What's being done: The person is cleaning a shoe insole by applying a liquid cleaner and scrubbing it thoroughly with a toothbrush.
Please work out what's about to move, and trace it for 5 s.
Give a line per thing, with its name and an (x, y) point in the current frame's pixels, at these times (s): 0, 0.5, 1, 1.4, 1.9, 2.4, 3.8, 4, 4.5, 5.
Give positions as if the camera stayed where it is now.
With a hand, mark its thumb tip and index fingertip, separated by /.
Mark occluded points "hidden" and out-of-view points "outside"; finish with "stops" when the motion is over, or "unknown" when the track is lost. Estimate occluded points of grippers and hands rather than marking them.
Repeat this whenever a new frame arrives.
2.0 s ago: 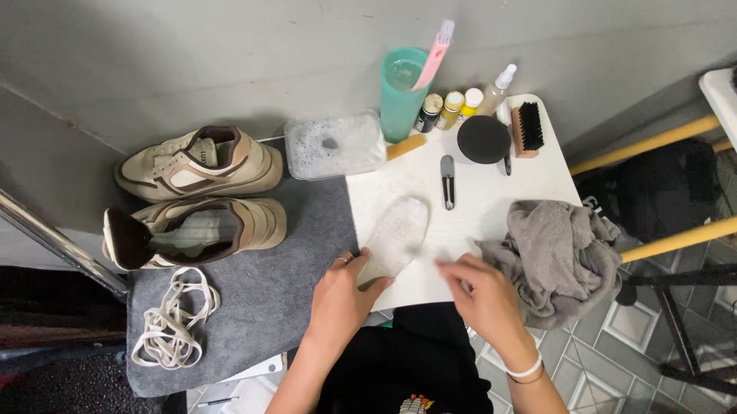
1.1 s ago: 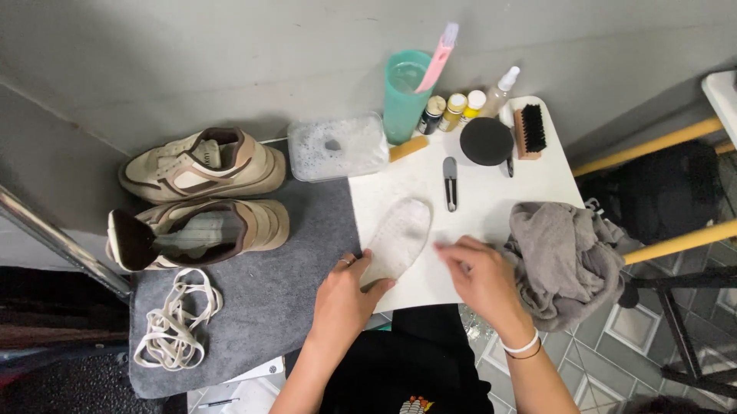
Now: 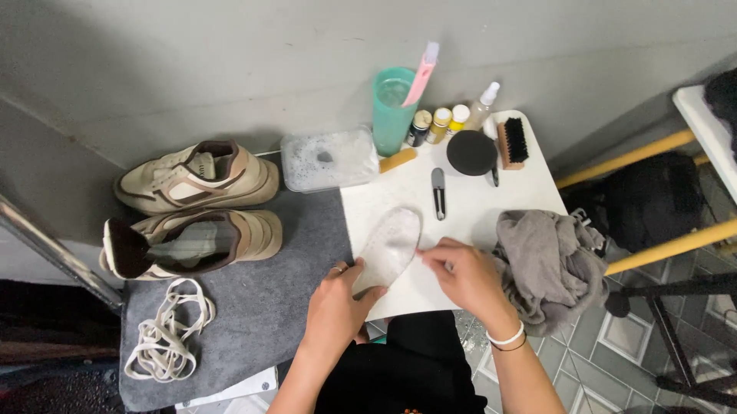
white toothbrush: (419, 253) (418, 239) (416, 232) (416, 229) (422, 224) (417, 227) (421, 219) (419, 224) (418, 225) (406, 233)
right hand: (428, 261)/(417, 258) (430, 247)/(417, 247) (424, 240)/(420, 251) (422, 239)/(414, 243) (429, 232)/(422, 242) (426, 236)/(418, 244) (427, 230)/(416, 226) (426, 236)/(416, 230) (425, 239)/(413, 231) (416, 244)/(407, 247)

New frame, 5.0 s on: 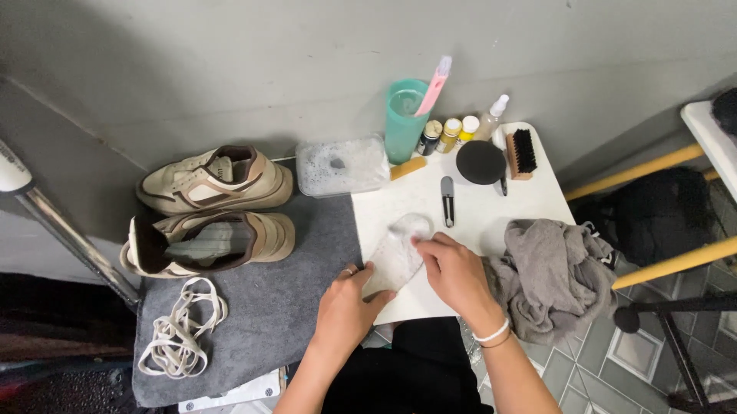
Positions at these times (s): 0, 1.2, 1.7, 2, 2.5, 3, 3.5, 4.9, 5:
white toothbrush: (415, 240) (435, 239) (432, 252) (443, 243) (431, 265) (448, 249) (444, 253) (433, 238) (427, 240)
right hand: (424, 251)/(415, 254) (446, 249)/(434, 244) (441, 262)/(435, 268) (452, 256)/(442, 246) (439, 279)/(428, 270) (457, 262)/(447, 258) (455, 267)/(444, 262) (444, 248)/(431, 245) (435, 251)/(426, 255)

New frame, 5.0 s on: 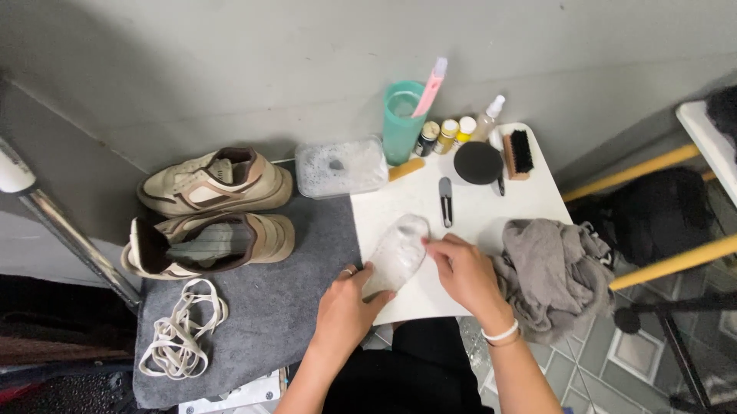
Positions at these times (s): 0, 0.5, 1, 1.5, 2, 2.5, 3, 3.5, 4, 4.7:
white toothbrush: (425, 240) (429, 234) (424, 230) (421, 239) (428, 230) (429, 229) (438, 232) (447, 243) (448, 242) (432, 229)
right hand: (433, 251)/(425, 255) (439, 244)/(430, 249) (431, 239)/(428, 251) (429, 250)/(419, 246) (435, 244)/(426, 236) (436, 241)/(428, 233) (448, 246)/(436, 236) (458, 260)/(447, 246) (459, 260)/(448, 249) (443, 247)/(432, 237)

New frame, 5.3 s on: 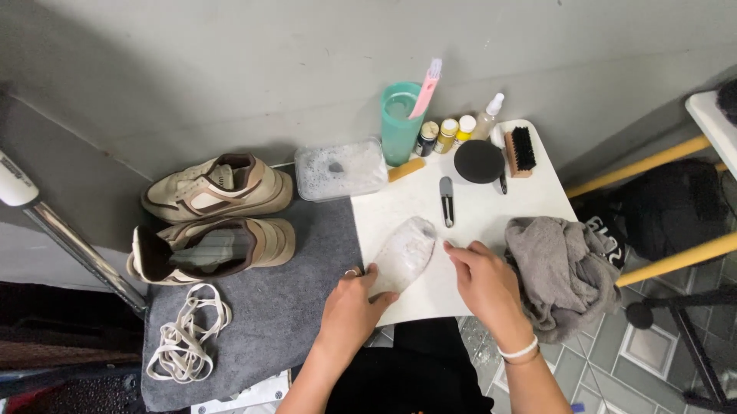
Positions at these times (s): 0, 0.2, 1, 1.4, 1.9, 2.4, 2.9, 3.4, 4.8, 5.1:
white toothbrush: (446, 244) (435, 228) (433, 231) (418, 248) (429, 244) (445, 236) (428, 268) (410, 190) (416, 189) (362, 176)
right hand: (455, 260)/(446, 247) (443, 240)/(435, 237) (441, 241)/(435, 239) (434, 260)/(416, 262) (440, 258)/(428, 261) (452, 249)/(443, 245) (437, 282)/(425, 281) (418, 198)/(408, 186) (425, 199)/(417, 183) (382, 187)/(383, 197)

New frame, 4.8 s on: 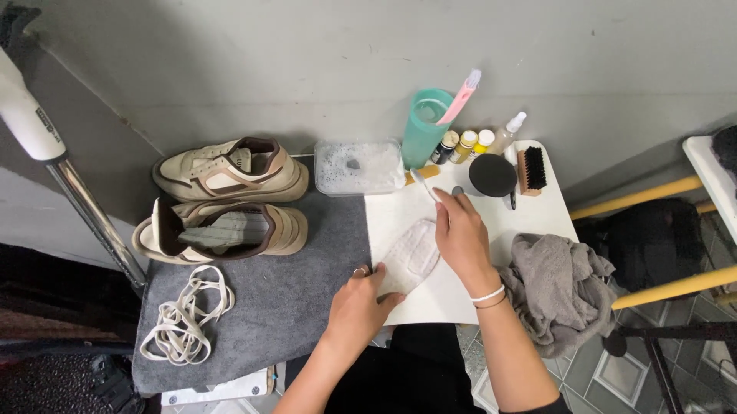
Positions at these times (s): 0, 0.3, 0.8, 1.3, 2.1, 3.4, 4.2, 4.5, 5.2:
white toothbrush: (433, 194) (383, 176) (396, 174) (447, 244) (446, 267) (448, 254) (434, 292) (432, 222) (412, 214)
right hand: (441, 206)/(434, 190) (402, 189)/(401, 198) (408, 182)/(397, 175) (460, 259)/(447, 247) (457, 283)/(440, 275) (456, 268)/(447, 266) (449, 306)/(435, 308) (439, 232)/(429, 219) (422, 235)/(412, 217)

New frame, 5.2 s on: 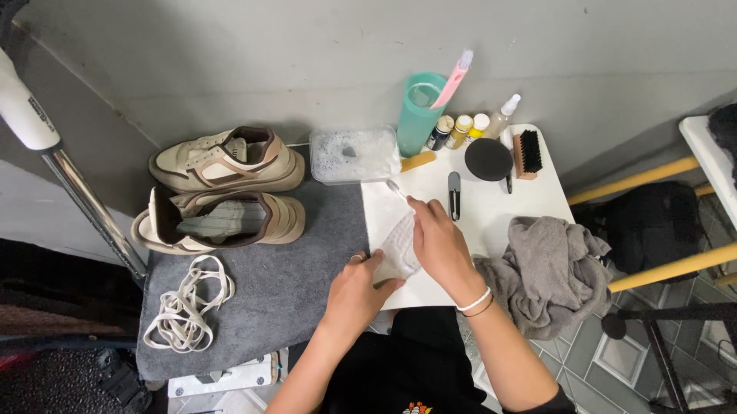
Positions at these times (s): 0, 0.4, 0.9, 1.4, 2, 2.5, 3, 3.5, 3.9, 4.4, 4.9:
white toothbrush: (408, 199) (421, 207) (448, 223) (428, 257) (428, 243) (438, 226) (421, 241) (411, 196) (394, 205) (382, 210) (341, 218)
white shoe insole: (400, 247) (402, 246) (407, 246) (407, 246) (407, 246) (405, 247) (404, 246) (401, 248) (390, 250) (384, 256) (411, 238)
right hand: (418, 219)/(408, 201) (429, 226)/(419, 211) (458, 237)/(446, 230) (442, 274)/(429, 268) (439, 259)/(426, 254) (446, 242)/(437, 231) (431, 258)/(419, 252) (419, 208)/(407, 191) (407, 228)/(395, 206) (393, 230)/(382, 209) (350, 218)/(344, 211)

